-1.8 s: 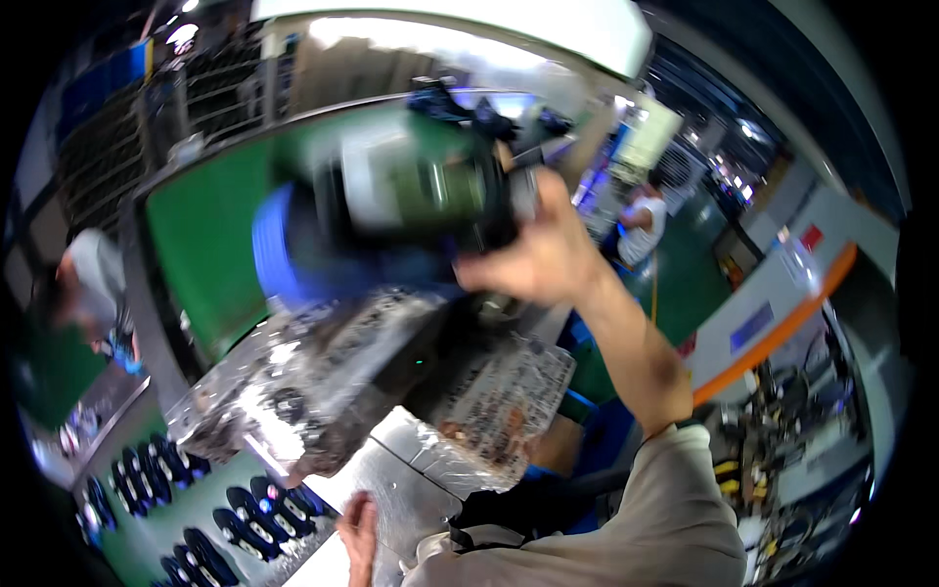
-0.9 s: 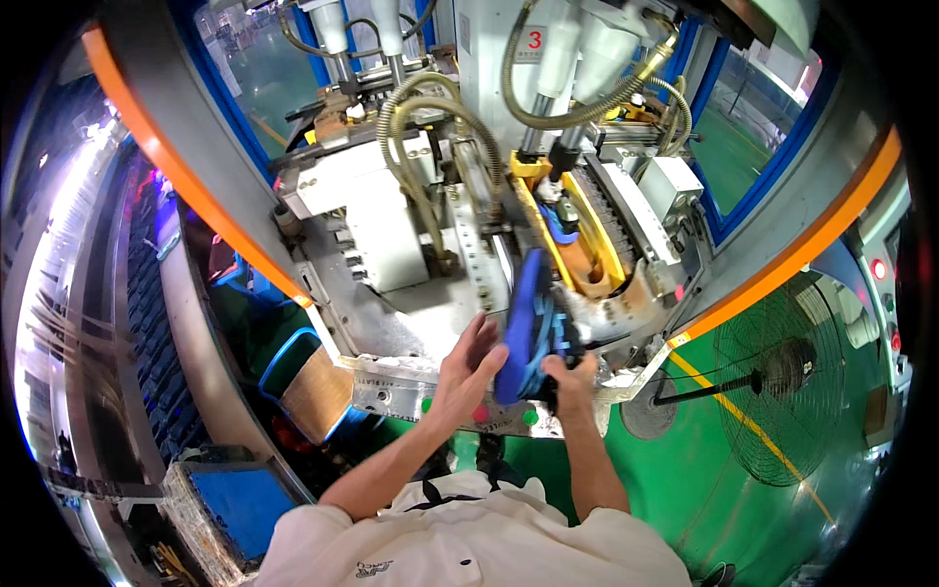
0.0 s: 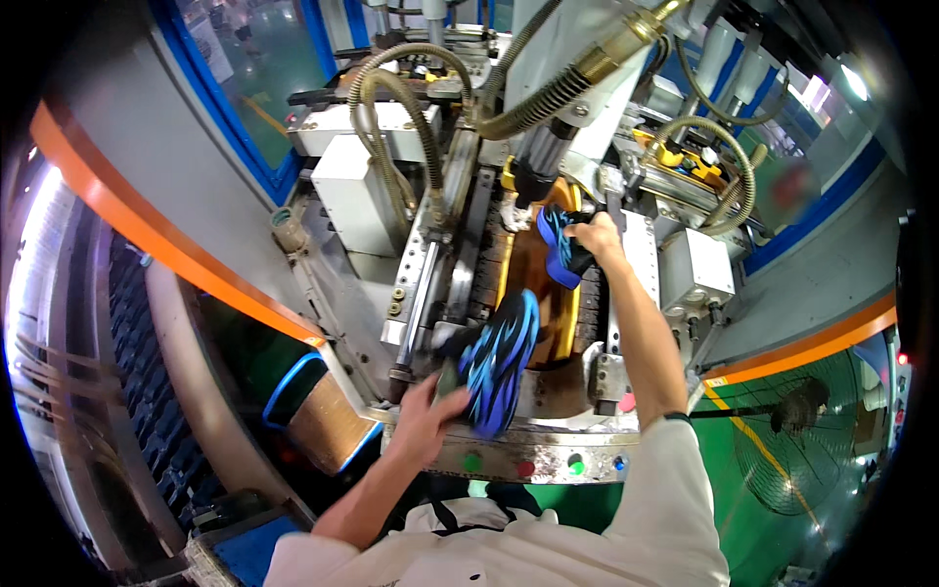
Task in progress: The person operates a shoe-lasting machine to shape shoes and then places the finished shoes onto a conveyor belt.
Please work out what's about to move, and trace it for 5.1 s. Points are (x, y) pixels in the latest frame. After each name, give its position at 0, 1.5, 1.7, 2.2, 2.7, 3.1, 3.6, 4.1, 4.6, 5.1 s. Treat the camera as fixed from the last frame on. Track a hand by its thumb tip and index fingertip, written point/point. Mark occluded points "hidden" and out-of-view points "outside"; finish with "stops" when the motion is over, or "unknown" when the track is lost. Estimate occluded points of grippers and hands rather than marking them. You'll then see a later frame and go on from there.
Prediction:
black and blue shoe: (491, 361) outside outside outside hidden hidden hidden hidden hidden hidden
black and blue shoe: hidden hidden hidden hidden hidden outside (538, 462) (676, 428) (577, 253) hidden
black and blue shoe: hidden hidden hidden hidden hidden hidden (625, 310) (560, 248) (495, 373) (335, 555)
left hand: (475, 396)/(472, 376) outside outside outside outside outside/(247, 566) (522, 516)/(509, 474) (565, 258)/(532, 242) (463, 404)/(453, 377) (359, 574)/(347, 563)
right hand: (582, 234)/(601, 231) outside unknown

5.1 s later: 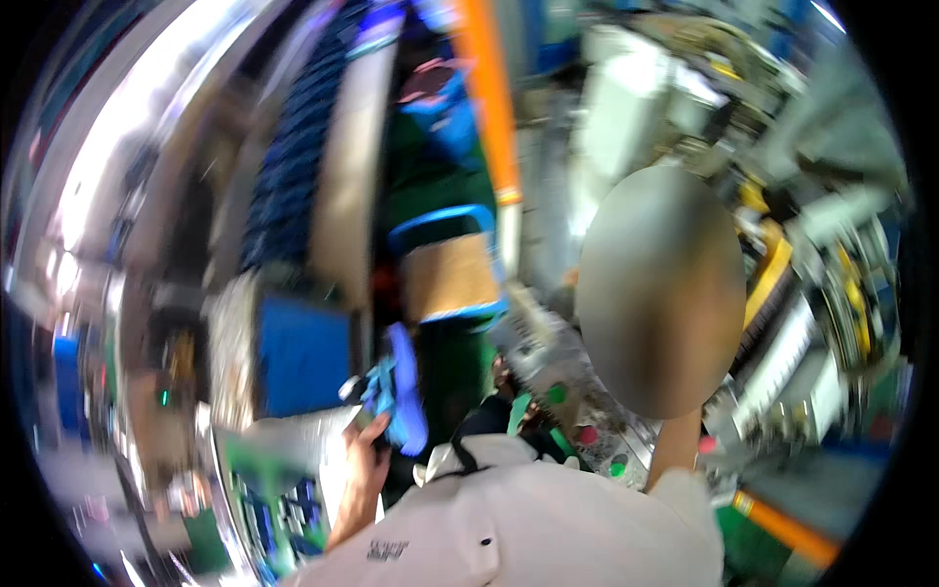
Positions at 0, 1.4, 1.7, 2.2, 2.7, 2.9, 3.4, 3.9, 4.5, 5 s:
black and blue shoe: (393, 389) (278, 453) hidden hidden hidden hidden hidden hidden hidden (289, 462)
black and blue shoe: hidden (115, 372) (121, 378) (177, 380) (509, 409) (644, 443) (741, 501) (756, 288) (735, 284) hidden
black and blue shoe: hidden hidden hidden hidden hidden (778, 400) (754, 301) (732, 305) (389, 419) (258, 475)
left hand: (384, 421)/(379, 404) (305, 449)/(306, 460) (319, 457)/(325, 457) (230, 397)/(273, 389) (486, 416)/(508, 359) (609, 455)/(632, 402) (748, 327)/(735, 287) (636, 338)/(627, 316) (403, 427)/(407, 425) (290, 472)/(293, 471)
right hand: (693, 282)/(713, 264) (115, 383)/(112, 367) (117, 383)/(112, 367) (210, 370)/(187, 346) (535, 444)/(558, 391) (625, 454)/(647, 435) (731, 520)/(741, 521) (765, 286)/(779, 294) (575, 348)/(573, 336) (263, 286)/(260, 276)

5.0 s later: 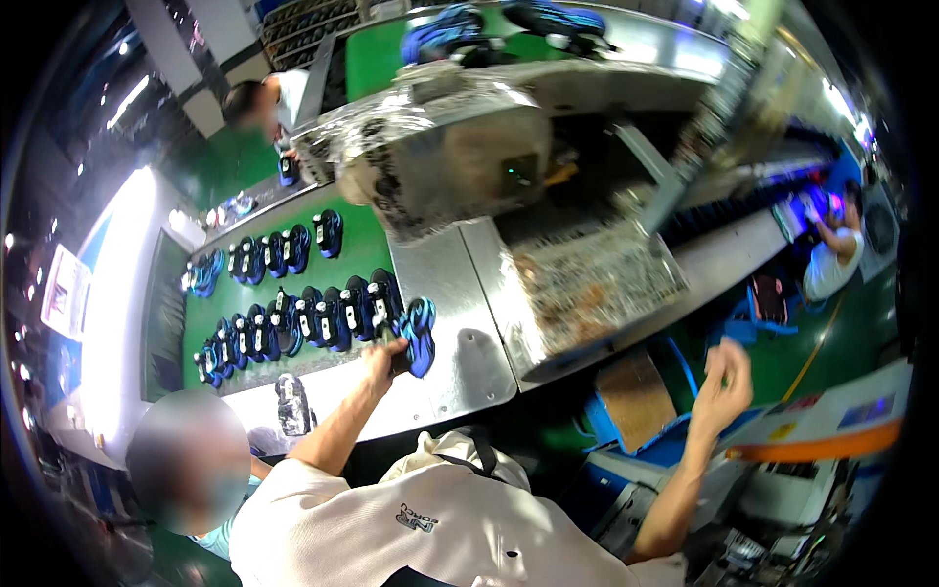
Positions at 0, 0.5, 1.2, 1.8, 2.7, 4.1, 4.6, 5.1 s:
black and blue shoe: (415, 336) (347, 230) hidden hidden hidden hidden hidden hidden
black and blue shoe: (448, 37) (433, 48) (566, 37) (674, 513) outside outside stops
black and blue shoe: hidden hidden hidden hidden outside (682, 519) (671, 540) (654, 535)
left hand: (406, 342)/(406, 340) (363, 246)/(349, 246) (519, 319)/(544, 297) (652, 503)/(663, 504) outside (669, 511)/(665, 508) (663, 530)/(658, 528) (623, 538)/(621, 533)
right hand: (718, 354)/(723, 345) (438, 28)/(455, 27) (591, 74)/(600, 24) (654, 537)/(669, 542) outside (635, 556)/(644, 558) (612, 525)/(626, 523) unknown

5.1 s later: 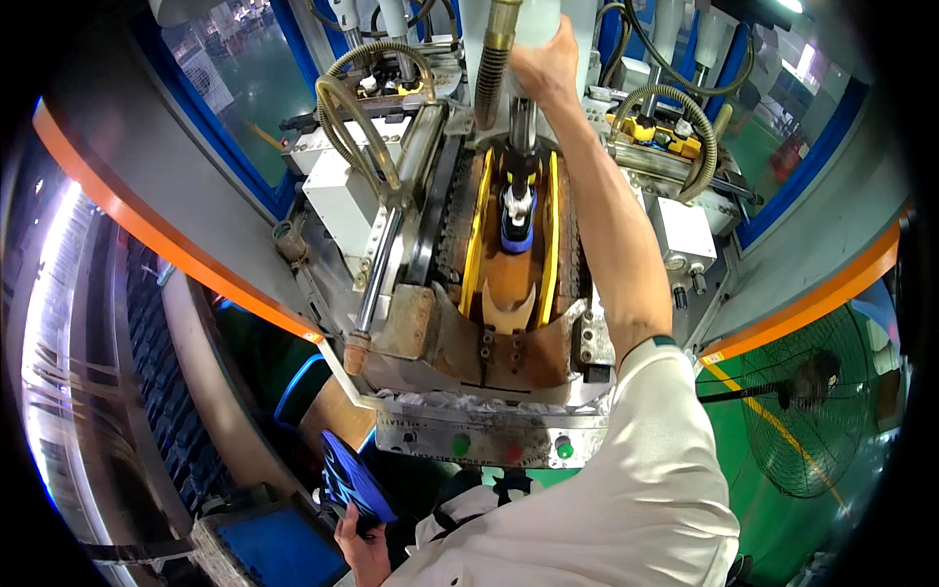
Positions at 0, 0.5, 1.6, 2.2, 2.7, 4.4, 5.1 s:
black and blue shoe: (352, 484) (364, 545) outside hidden hidden outside outside
black and blue shoe: hidden hidden hidden (131, 576) (365, 471) (493, 247) hidden
black and blue shoe: hidden hidden hidden hidden (469, 321) (353, 567) outside
left hand: (366, 516)/(365, 516) (371, 567)/(370, 554) outside outside (377, 489)/(371, 456) (386, 560)/(392, 554) outside
right hand: (493, 44)/(543, 18) (459, 66)/(499, 41) unknown

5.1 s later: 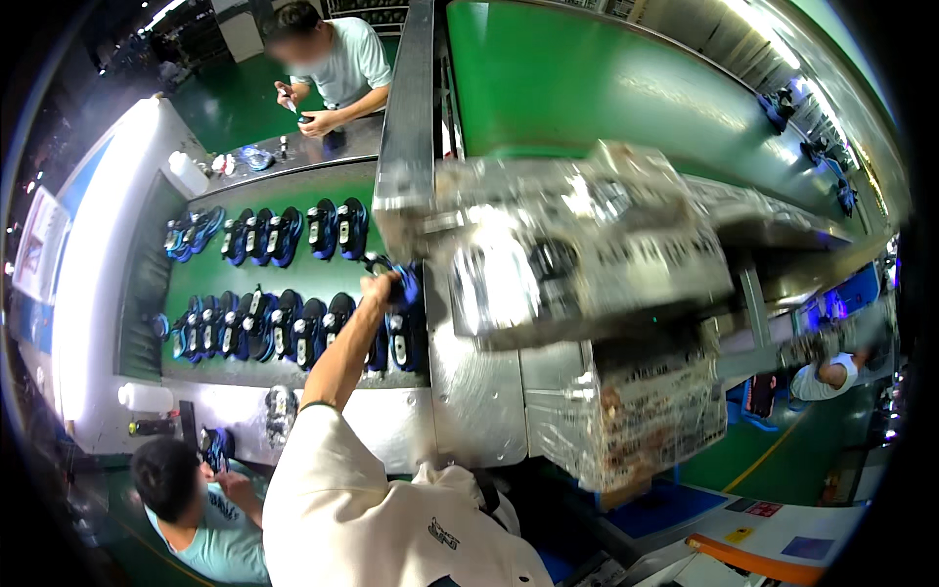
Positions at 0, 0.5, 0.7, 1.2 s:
left hand: (406, 276)/(399, 277) (432, 354)/(435, 345) (498, 515)/(513, 515) (619, 585)/(607, 586)
right hand: (550, 551)/(553, 545) (506, 560)/(511, 553) (480, 553)/(487, 546) outside

